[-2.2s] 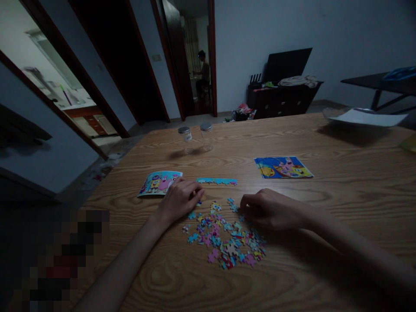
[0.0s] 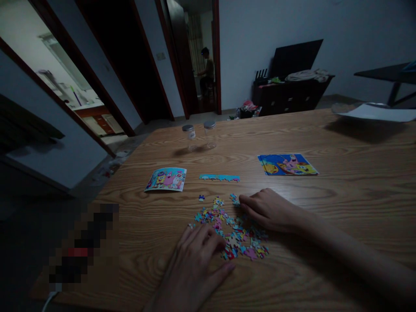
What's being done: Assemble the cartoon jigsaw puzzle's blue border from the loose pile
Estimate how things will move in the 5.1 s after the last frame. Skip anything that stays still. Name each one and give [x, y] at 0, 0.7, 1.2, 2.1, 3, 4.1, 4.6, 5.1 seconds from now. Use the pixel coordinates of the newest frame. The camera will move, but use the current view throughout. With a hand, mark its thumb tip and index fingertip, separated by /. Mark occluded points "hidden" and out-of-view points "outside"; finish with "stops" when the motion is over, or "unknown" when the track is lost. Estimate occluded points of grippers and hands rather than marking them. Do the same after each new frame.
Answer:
red and blue puzzle piece: hidden hidden [230, 269] [231, 265] [228, 256] [219, 185] [228, 201] [234, 199]
left hand: [233, 265]/[225, 251] [233, 266]/[234, 260] [232, 269]/[234, 264] [239, 275]/[237, 267] [226, 258]/[228, 254] [225, 186]/[224, 184] [229, 202]/[227, 200] [234, 207]/[228, 200]
right hand: [241, 207]/[246, 212] [243, 208]/[247, 213] [241, 207]/[246, 212] [240, 207]/[247, 213] [241, 207]/[247, 212] [235, 225]/[237, 229] [243, 198]/[243, 202] [236, 194]/[236, 202]

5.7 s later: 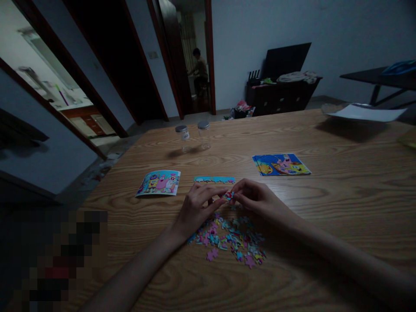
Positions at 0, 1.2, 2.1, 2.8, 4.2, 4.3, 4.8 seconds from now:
red and blue puzzle piece: [229, 195] [227, 197] [230, 195] [229, 203] stops
left hand: [226, 202]/[228, 191] [220, 194]/[225, 190] [227, 200]/[225, 193] [231, 208]/[221, 199] [225, 197]/[222, 199] [225, 196]/[222, 202] [221, 191]/[221, 198]
right hand: [232, 195]/[233, 195] [231, 200]/[227, 198] [232, 194]/[230, 195] [229, 203]/[226, 203] [231, 202]/[227, 202] [231, 202]/[225, 201] [228, 207]/[224, 204]

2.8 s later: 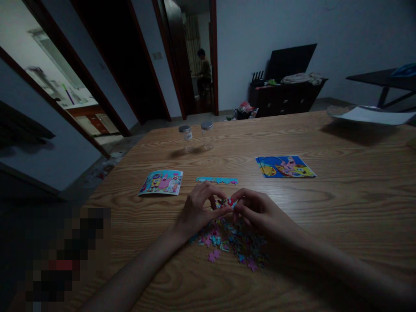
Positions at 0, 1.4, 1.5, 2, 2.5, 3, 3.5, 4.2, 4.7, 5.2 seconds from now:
left hand: [234, 210]/[224, 200] [228, 198]/[225, 200] [228, 197]/[225, 203] [224, 192]/[224, 199] [226, 194]/[224, 201] [227, 195]/[226, 204] [229, 198]/[226, 207] [232, 201]/[229, 210] [231, 199]/[227, 206] [228, 198]/[224, 204]
right hand: [232, 204]/[229, 204] [235, 203]/[230, 203] [234, 204]/[227, 202] [231, 208]/[227, 205] [231, 207]/[228, 206] [231, 210]/[229, 209] [229, 212]/[231, 213] [229, 210]/[236, 218] [230, 207]/[233, 211] [229, 207]/[230, 212]

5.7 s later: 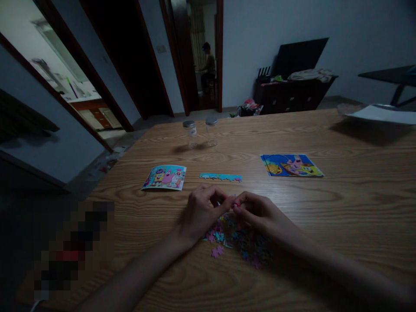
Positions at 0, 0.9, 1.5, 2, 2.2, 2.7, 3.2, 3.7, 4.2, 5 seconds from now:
red and blue puzzle piece: [235, 205] [237, 202] [236, 201] [235, 199] [234, 199] [219, 189] [208, 185] [206, 189] [205, 189] [200, 190]
left hand: [232, 198]/[226, 204] [234, 199]/[231, 206] [231, 196]/[228, 203] [233, 198]/[233, 205] [233, 199]/[232, 204] [217, 187]/[217, 192] [205, 182]/[204, 188] [204, 185]/[203, 190] [203, 185]/[208, 185] [202, 203]/[198, 196]
right hand: [232, 207]/[233, 211] [236, 201]/[241, 210] [237, 203]/[236, 206] [237, 203]/[238, 202] [236, 205]/[236, 203] [244, 193]/[241, 194] [244, 193]/[235, 186] stops

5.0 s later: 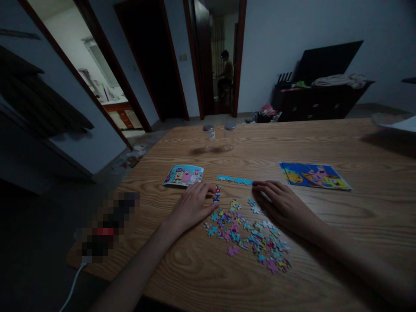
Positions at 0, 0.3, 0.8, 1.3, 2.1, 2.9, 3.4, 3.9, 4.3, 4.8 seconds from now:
right hand: [260, 199]/[251, 192] [257, 199]/[245, 191] [230, 201]/[214, 191] [231, 204]/[214, 193] [231, 208]/[217, 199] [230, 205]/[217, 200] [254, 169]/[244, 174] [262, 200]/[247, 189] [263, 204]/[249, 189] [261, 205]/[249, 187]

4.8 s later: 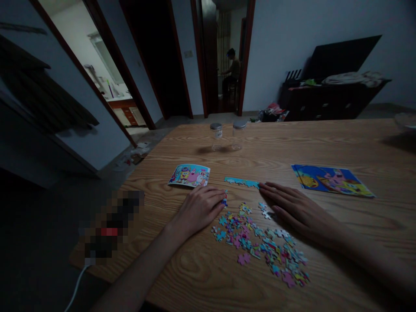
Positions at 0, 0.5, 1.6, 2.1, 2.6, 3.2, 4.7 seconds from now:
left hand: [224, 205]/[228, 197] [225, 206]/[226, 195] [225, 204]/[227, 196] [223, 201]/[226, 200] [220, 196]/[221, 196] [220, 196]/[222, 196] [238, 194]/[240, 196]
right hand: [273, 210]/[260, 189] [273, 207]/[260, 190] [278, 203]/[264, 193] [275, 218]/[272, 214] [267, 216]/[267, 214] [273, 208]/[267, 210] [273, 212]/[265, 212]

